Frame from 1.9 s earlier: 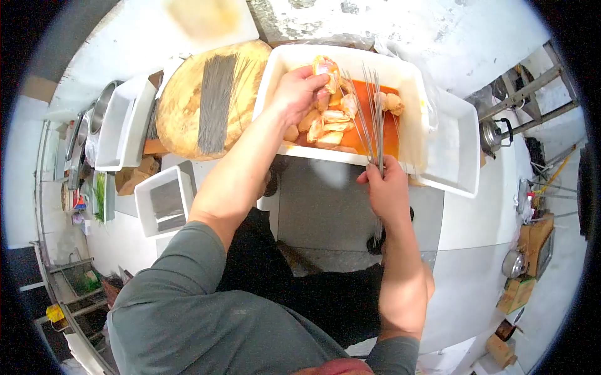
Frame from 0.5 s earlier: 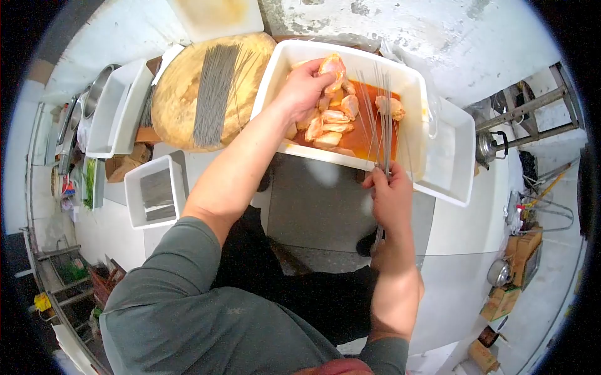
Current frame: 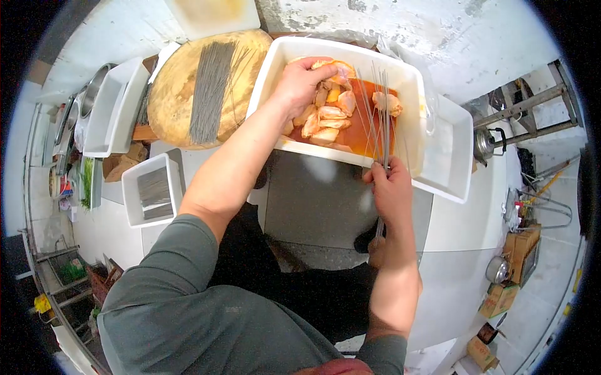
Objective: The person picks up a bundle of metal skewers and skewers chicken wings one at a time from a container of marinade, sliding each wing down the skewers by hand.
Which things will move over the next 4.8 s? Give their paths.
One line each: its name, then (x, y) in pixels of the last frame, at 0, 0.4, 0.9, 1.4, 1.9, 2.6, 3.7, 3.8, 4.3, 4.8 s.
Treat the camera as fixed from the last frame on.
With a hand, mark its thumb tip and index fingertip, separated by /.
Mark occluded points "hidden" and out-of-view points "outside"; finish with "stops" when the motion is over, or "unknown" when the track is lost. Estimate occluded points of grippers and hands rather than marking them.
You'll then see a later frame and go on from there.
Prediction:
bundle of metal skewers: (384, 148) (372, 147) (367, 149) (369, 150) (370, 149) (369, 147) (370, 144) (370, 143) (370, 131) (367, 130)
marinated chicken wing: (336, 70) (326, 72) (324, 77) (324, 74) (326, 71) (315, 60) (335, 74) (334, 74) (343, 81) (342, 79)
left hand: (336, 66)/(336, 66) (320, 54)/(328, 61) (316, 55)/(327, 63) (317, 54)/(327, 61) (322, 59)/(329, 63) (316, 56)/(319, 57) (339, 72)/(342, 74) (339, 73)/(342, 75) (339, 81)/(345, 83) (338, 76)/(343, 77)
right hand: (375, 164)/(375, 164) (364, 167)/(364, 169) (359, 168)/(358, 172) (362, 164)/(363, 171) (362, 163)/(362, 166) (360, 168)/(357, 169) (359, 160)/(357, 163) (359, 159)/(357, 160) (358, 146)/(355, 147) (356, 146)/(354, 146)

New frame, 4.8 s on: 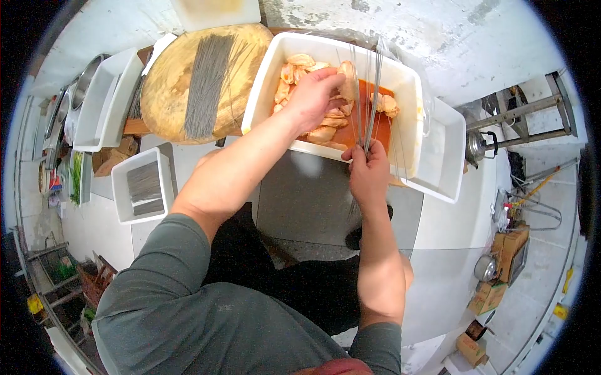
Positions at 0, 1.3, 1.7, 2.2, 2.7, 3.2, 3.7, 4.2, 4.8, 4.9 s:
bundle of metal skewers: (368, 131) (363, 139) (359, 140) (367, 133) (364, 132) (362, 131) (363, 132) (367, 141) (367, 148) (367, 149)
marinated chicken wing: (347, 80) (314, 54) (319, 60) (340, 82) (339, 80) (333, 75) (334, 74) (321, 59) (316, 55) (316, 55)
left hand: (343, 77)/(347, 78) (311, 42)/(316, 46) (320, 46)/(324, 50) (343, 70)/(346, 77) (343, 77)/(346, 80) (339, 72)/(341, 73) (338, 70)/(343, 70) (320, 55)/(327, 56) (313, 49)/(322, 52) (313, 50)/(322, 52)
right hand: (356, 147)/(354, 146) (351, 155)/(351, 154) (346, 155)/(343, 157) (354, 146)/(352, 147) (352, 145)/(350, 145) (353, 145)/(352, 149) (352, 147)/(352, 147) (356, 155)/(355, 156) (355, 165)/(353, 168) (355, 165)/(353, 169)

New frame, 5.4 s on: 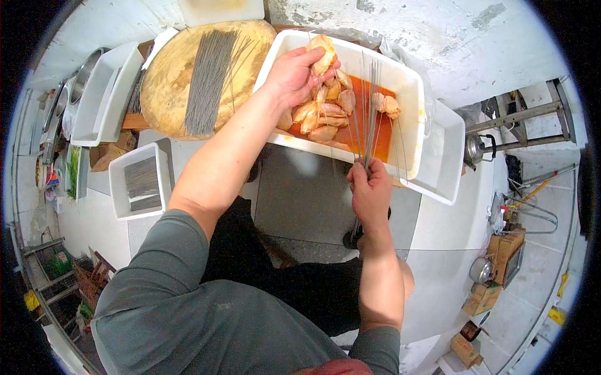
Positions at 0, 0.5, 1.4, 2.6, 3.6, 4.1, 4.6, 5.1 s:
bundle of metal skewers: (368, 147) (365, 146) (365, 130) (365, 130) (403, 131) (406, 130) (374, 129) (394, 137)
marinated chicken wing: (322, 54) (333, 63) (345, 74) (346, 76) (378, 86) (379, 99) stops
left hand: (319, 49)/(329, 52) (336, 59)/(343, 62) (344, 72)/(352, 76) (346, 75)/(352, 80) (338, 68)/(342, 78) (342, 73)/(347, 80) (331, 63)/(337, 71) (332, 62)/(336, 70)
right hand: (356, 165)/(354, 169) (352, 161)/(349, 166) (351, 139)/(348, 143) (351, 137)/(347, 141) (393, 139)/(386, 142) (396, 135)/(392, 137) (368, 143)/(371, 142) (388, 150)/(393, 150)

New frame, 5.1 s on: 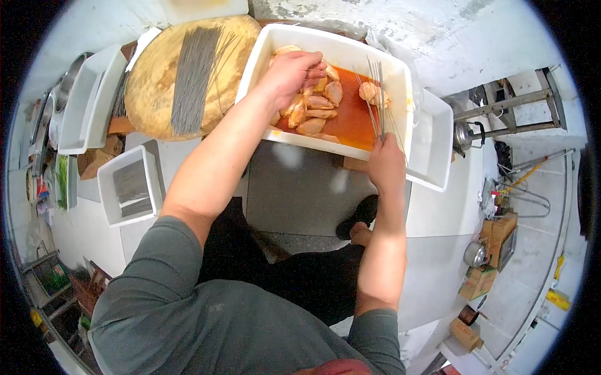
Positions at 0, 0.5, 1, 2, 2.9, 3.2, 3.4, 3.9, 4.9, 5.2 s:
bundle of metal skewers: (383, 127) (388, 127) (405, 133) (432, 154) (370, 140) (369, 134) (371, 135) (377, 137) stops
marinated chicken wing: (321, 113) (321, 113) (321, 113) (328, 109) (332, 62) (323, 57) (324, 58) (328, 64) (329, 70) (328, 73)
left hand: (319, 54)/(324, 62) (317, 55)/(321, 62) (326, 75)/(319, 75) (328, 109)/(324, 98) (328, 65)/(329, 59) (321, 52)/(323, 47) (323, 52)/(324, 47) (322, 55)/(323, 52) (327, 63)/(330, 63) (325, 61)/(326, 62)
right hand: (378, 141)/(383, 140) (384, 141)/(387, 141) (397, 144)/(388, 149) (420, 160)/(413, 159) (361, 158)/(359, 162) (359, 151)/(358, 155) (361, 152)/(359, 156) (367, 153)/(365, 155) (374, 154)/(375, 155) unknown

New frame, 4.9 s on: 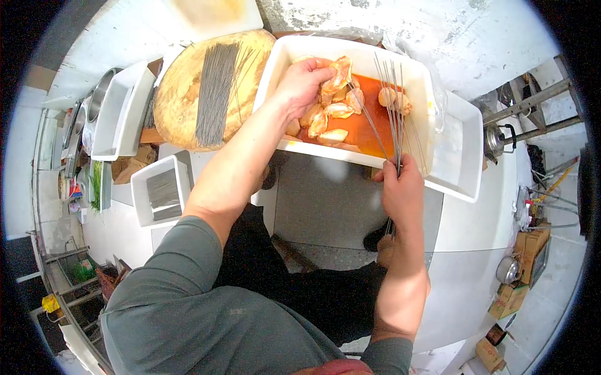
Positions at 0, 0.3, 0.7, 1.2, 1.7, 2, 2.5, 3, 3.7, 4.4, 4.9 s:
bundle of metal skewers: (397, 146) (396, 146) (394, 146) (392, 146) (392, 146) (388, 145) (379, 147) (380, 149) (377, 149) (375, 149) (371, 149)
marinated chicken wing: (337, 77) (337, 80) (335, 80) (336, 76) (334, 71) (330, 68) (327, 70) (325, 68) (317, 63) (320, 63) (325, 68)
left hand: (334, 70)/(339, 69) (333, 68)/(335, 69) (331, 66)/(337, 66) (337, 70)/(344, 70) (336, 67)/(342, 65) (333, 65)/(336, 61) (335, 67)/(337, 63) (326, 60)/(332, 59) (319, 54)/(324, 55) (324, 57)/(326, 57) (328, 60)/(333, 64)

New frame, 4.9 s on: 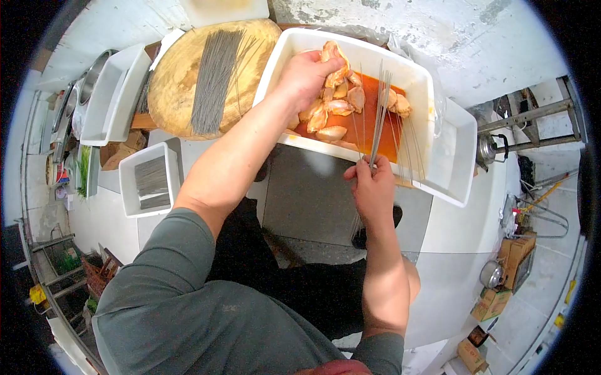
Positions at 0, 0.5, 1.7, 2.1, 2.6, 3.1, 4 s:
bundle of metal skewers: (374, 150) (373, 142) (371, 129) (371, 123) (369, 127) (377, 138) (371, 152)
marinated chicken wing: (334, 65) (340, 70) (337, 69) (343, 78) (352, 81) (330, 60) (327, 55)
left hand: (339, 57)/(342, 61) (344, 61)/(347, 65) (337, 60)/(348, 68) (345, 69)/(353, 77) (352, 77)/(356, 80) (330, 55)/(332, 57) (329, 50)/(330, 49)
right hand: (360, 160)/(362, 160) (359, 153)/(361, 153) (356, 139)/(358, 140) (357, 134)/(356, 134) (358, 138)/(356, 138) (367, 150)/(366, 153) (363, 170)/(361, 169)

